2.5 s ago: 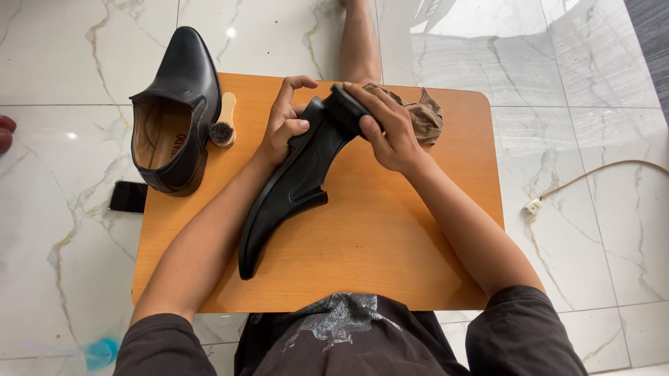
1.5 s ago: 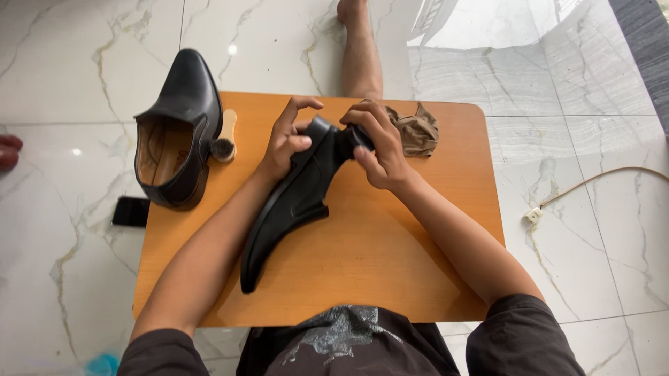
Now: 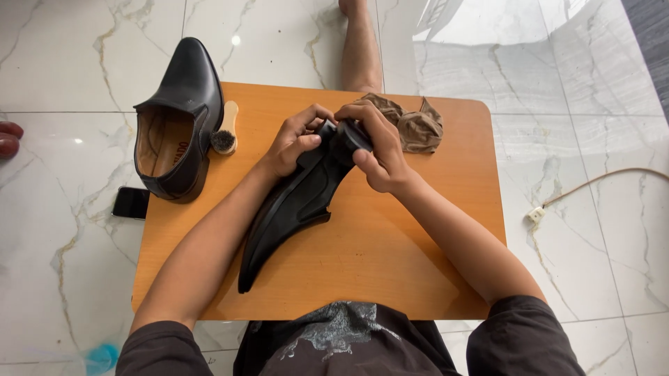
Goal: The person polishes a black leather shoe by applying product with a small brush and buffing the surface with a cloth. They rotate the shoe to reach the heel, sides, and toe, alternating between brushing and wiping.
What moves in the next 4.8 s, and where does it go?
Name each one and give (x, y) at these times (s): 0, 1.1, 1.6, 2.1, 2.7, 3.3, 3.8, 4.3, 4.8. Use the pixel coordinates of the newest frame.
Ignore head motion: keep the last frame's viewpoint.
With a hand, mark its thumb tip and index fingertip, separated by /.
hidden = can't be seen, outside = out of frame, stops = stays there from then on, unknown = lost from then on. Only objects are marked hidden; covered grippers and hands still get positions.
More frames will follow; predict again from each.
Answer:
black leather shoe: (294, 203) (299, 201) (298, 203) (287, 200) (298, 206) (315, 209) (294, 195) (293, 176) (295, 195)
black shoe brush: (351, 140) (351, 132) (348, 131) (347, 132) (347, 129) (354, 126) (361, 119) (346, 140) (336, 151)
left hand: (317, 141)/(333, 124) (306, 133)/(322, 115) (307, 138)/(322, 122) (295, 131)/(313, 112) (310, 141)/(322, 121) (336, 147)/(341, 128) (305, 125)/(311, 108) (287, 102)/(288, 76) (308, 125)/(314, 109)
right hand: (356, 149)/(342, 114) (353, 139)/(343, 107) (349, 134)/(339, 107) (351, 138)/(340, 109) (350, 136)/(336, 101) (367, 119)/(344, 106) (382, 114)/(356, 93) (364, 129)/(342, 118) (326, 169)/(328, 118)

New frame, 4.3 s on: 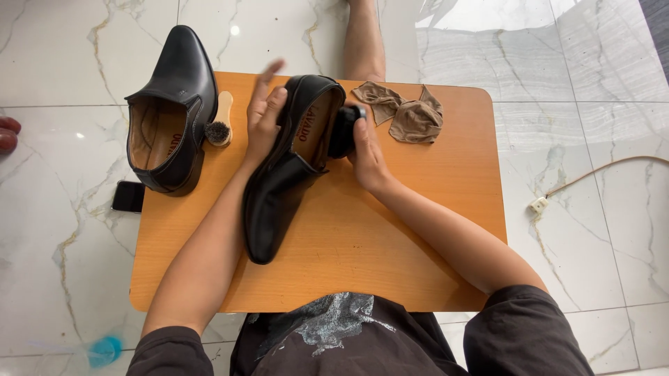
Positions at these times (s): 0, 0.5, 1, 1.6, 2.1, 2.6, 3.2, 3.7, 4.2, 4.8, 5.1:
black leather shoe: (291, 167) (293, 187) (284, 197) (290, 212) (302, 218) (306, 245) (308, 255) (323, 246) (312, 269) (324, 217) (322, 228)
black shoe brush: (345, 129) (335, 141) (333, 162) (319, 158) (311, 158) (300, 197) (307, 216) (310, 201) (308, 220) (333, 164) (321, 179)
left hand: (283, 90)/(285, 62) (306, 114)/(312, 97) (313, 128)/(331, 108) (329, 140)/(336, 123) (335, 138)/(339, 129) (337, 139)/(349, 130) (344, 150)/(354, 125) (341, 151)/(348, 124) (348, 157)/(348, 119) (341, 152)/(345, 122) (340, 157)/(340, 125)
right hand: (364, 119)/(341, 107) (324, 160)/(327, 107) (315, 188)/(308, 140) (305, 179)/(299, 137) (299, 181)/(297, 137) (296, 221)/(285, 176) (308, 240)/(287, 203) (309, 228)/(290, 187) (299, 254)/(299, 215) (320, 191)/(317, 145) (302, 209)/(295, 159)

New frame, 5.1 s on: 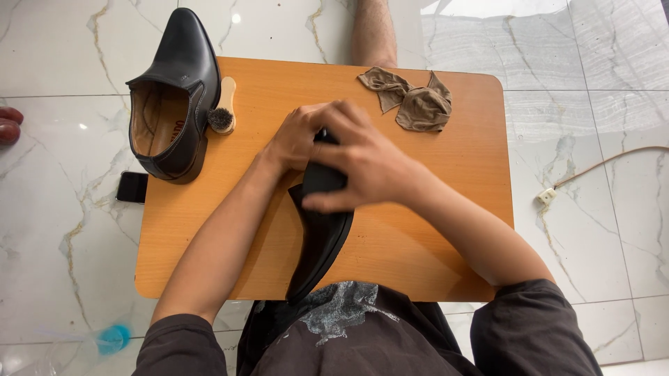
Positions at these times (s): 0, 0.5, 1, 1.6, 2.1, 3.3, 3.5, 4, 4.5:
black leather shoe: (324, 222) (318, 199) (314, 201) (313, 182) (309, 186) (313, 183) (313, 180) (299, 202) (303, 199)
black shoe brush: (324, 173) (339, 127) (334, 153) (346, 112) (344, 141) (347, 118) (343, 111) (314, 181) (322, 174)
left hand: (343, 152)/(343, 119) (334, 141)/(343, 112) (334, 141)/(337, 119) (335, 128)/(330, 125) (334, 136)/(338, 120) (336, 135)/(342, 114) (333, 132)/(337, 113) (329, 132)/(339, 109) (332, 138)/(339, 118)
right hand: (305, 203)/(297, 153) (323, 145)/(324, 100) (316, 182)/(310, 115) (328, 127)/(338, 85) (334, 173)/(316, 125) (342, 136)/(331, 102) (324, 125)/(337, 86) (303, 215)/(300, 162) (309, 206)/(312, 156)

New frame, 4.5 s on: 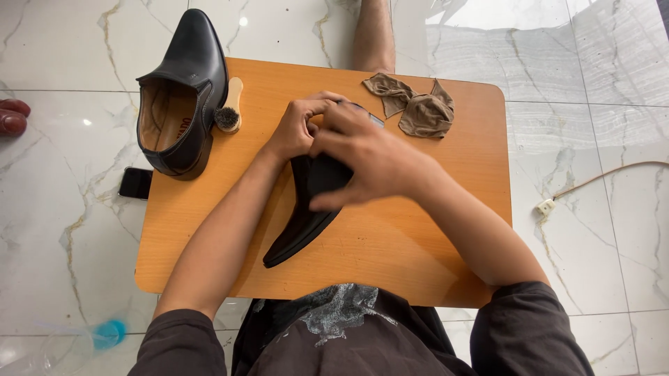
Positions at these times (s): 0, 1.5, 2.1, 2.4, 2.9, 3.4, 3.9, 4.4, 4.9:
black leather shoe: (307, 198) (300, 192) (314, 187) (312, 183) (318, 180) (311, 186) (314, 187) stops
black shoe brush: (328, 173) (324, 225) (341, 144) (342, 134) (364, 107) (360, 123) (359, 116) stops
left hand: (338, 138)/(345, 119) (341, 125)/(346, 112) (341, 125)/(346, 109) (339, 125)/(343, 111) (343, 127)/(346, 115) (336, 134)/(341, 124) (342, 138)/(344, 128) (341, 136)/(340, 128) (341, 140)/(338, 132)
right hand: (315, 205)/(319, 155) (312, 246)/(323, 207) (323, 163)/(342, 127) (328, 156)/(339, 122) (345, 120)/(364, 92) (343, 143)/(358, 114) (343, 133)/(348, 111) (355, 99)/(369, 100) (348, 125)/(357, 108)

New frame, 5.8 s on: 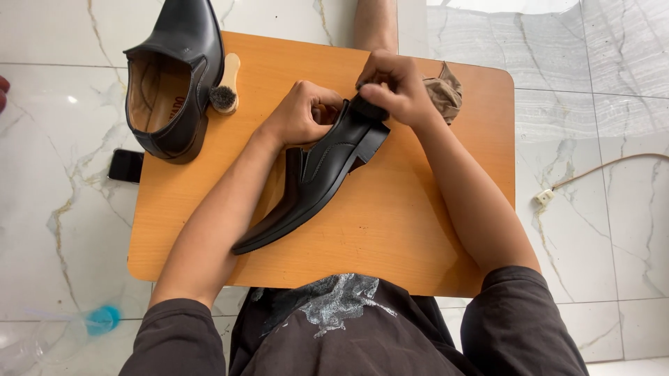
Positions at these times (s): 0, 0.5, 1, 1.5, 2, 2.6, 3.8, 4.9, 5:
black shoe brush: (369, 106) (369, 103) (370, 98) (367, 105) (364, 105) (360, 105) (341, 147) (363, 120) (373, 112)
left hand: (343, 124)/(347, 112) (342, 128)/(346, 113) (341, 126)/(343, 116) (340, 125)/(342, 113) (338, 129)/(337, 120) (335, 125)/(333, 118) (335, 127)/(332, 122) (343, 121)/(347, 109) (344, 121)/(348, 107)
right hand: (363, 91)/(365, 87) (364, 87)/(365, 86) (374, 81)/(363, 84) (362, 88)/(364, 87) (351, 100)/(364, 91) (343, 121)/(355, 99) (324, 174)/(338, 137) (347, 141)/(368, 113) (356, 128)/(381, 105)

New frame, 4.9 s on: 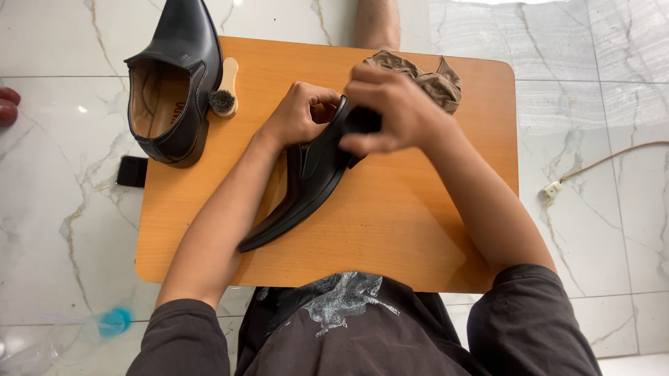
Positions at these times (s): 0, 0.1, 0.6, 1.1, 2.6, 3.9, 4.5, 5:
black leather shoe: (314, 173) (317, 172) (312, 169) (295, 182) (310, 185) (311, 175) (318, 170) (316, 173)
black shoe brush: (362, 120) (371, 111) (354, 132) (321, 205) (332, 146) (341, 137) (361, 108) (354, 142)
left hand: (342, 121)/(346, 109) (343, 121)/(347, 107) (340, 114)/(341, 101) (340, 107)/(343, 94) (323, 129)/(344, 96) (320, 139)/(348, 87) (318, 148)/(350, 86) (320, 147)/(347, 96)
right hand: (345, 141)/(366, 113) (355, 128)/(379, 104) (336, 152)/(355, 118) (307, 228)/(321, 189) (311, 164)/(317, 127) (321, 154)/(333, 123) (340, 122)/(358, 96) (331, 158)/(350, 127)

